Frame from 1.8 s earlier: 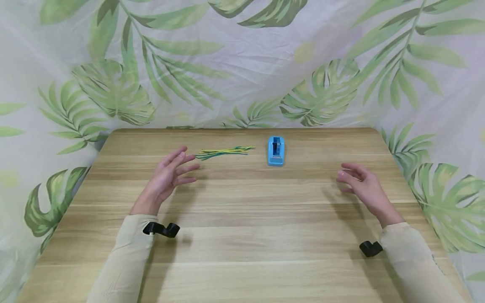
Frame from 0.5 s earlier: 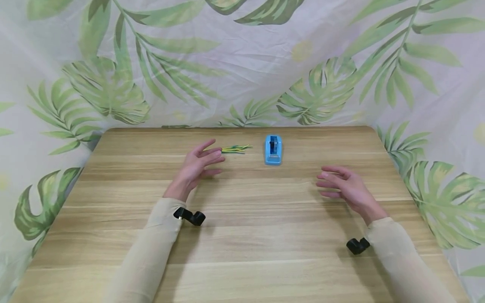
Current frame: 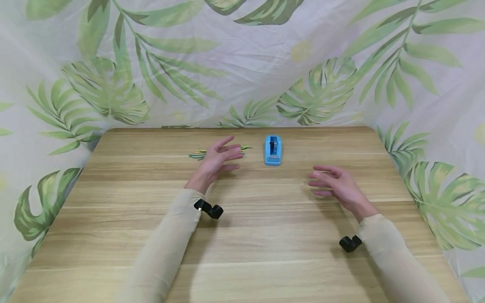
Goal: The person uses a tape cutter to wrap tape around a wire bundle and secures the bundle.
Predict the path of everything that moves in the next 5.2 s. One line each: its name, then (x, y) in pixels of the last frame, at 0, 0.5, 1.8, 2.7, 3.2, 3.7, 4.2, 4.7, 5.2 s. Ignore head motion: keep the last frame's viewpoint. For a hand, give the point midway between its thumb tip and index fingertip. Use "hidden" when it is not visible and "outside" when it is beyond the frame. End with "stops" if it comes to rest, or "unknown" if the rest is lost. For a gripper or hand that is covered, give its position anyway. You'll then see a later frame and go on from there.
left hand: (228, 142) (241, 140) (255, 143) (258, 144) (259, 144) stops
right hand: (305, 170) (299, 167) (279, 158) (271, 156) (273, 154) (268, 154) stops

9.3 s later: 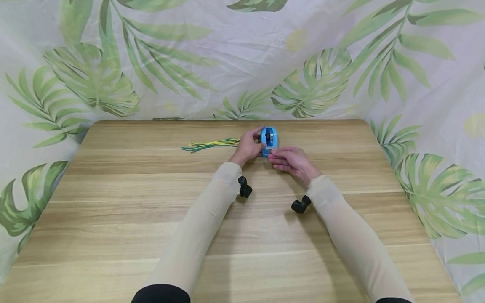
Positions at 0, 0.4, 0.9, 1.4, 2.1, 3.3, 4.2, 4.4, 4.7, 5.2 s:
clear tape strip: (270, 149) (271, 150) (271, 151) (272, 152) (271, 155) (272, 158) stops
right hand: (263, 151) (263, 153) (263, 154) (263, 156) (264, 158) (264, 163) (264, 165) stops

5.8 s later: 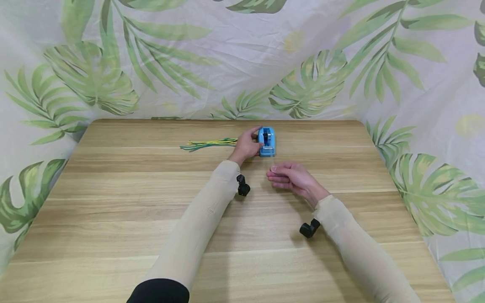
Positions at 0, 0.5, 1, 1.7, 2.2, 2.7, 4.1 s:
right hand: (263, 169) (262, 172) (263, 174) (262, 176) (262, 176) (262, 177) (262, 181)

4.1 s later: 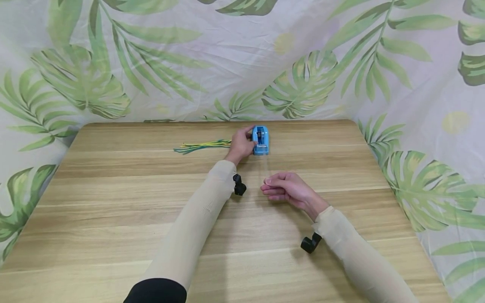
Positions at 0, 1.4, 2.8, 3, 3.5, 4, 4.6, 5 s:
right hand: (257, 182) (258, 186) (258, 190) (258, 190) (259, 192) stops

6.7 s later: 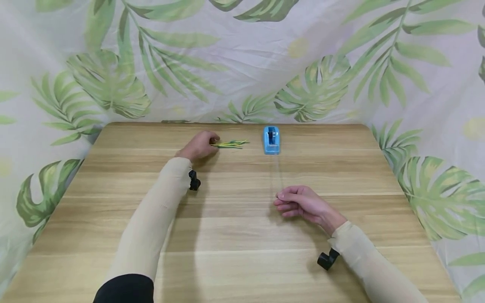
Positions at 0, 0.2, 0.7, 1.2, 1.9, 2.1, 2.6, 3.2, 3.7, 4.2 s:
green and yellow wire bundle: (219, 146) (219, 146) (219, 145) (219, 146) (219, 147) (219, 147) (219, 147) (219, 147) (218, 148) (228, 156)
left hand: (210, 145) (209, 146) (206, 148) (205, 150) (206, 150) (206, 150) (210, 150) (210, 149) (208, 149) (217, 158)

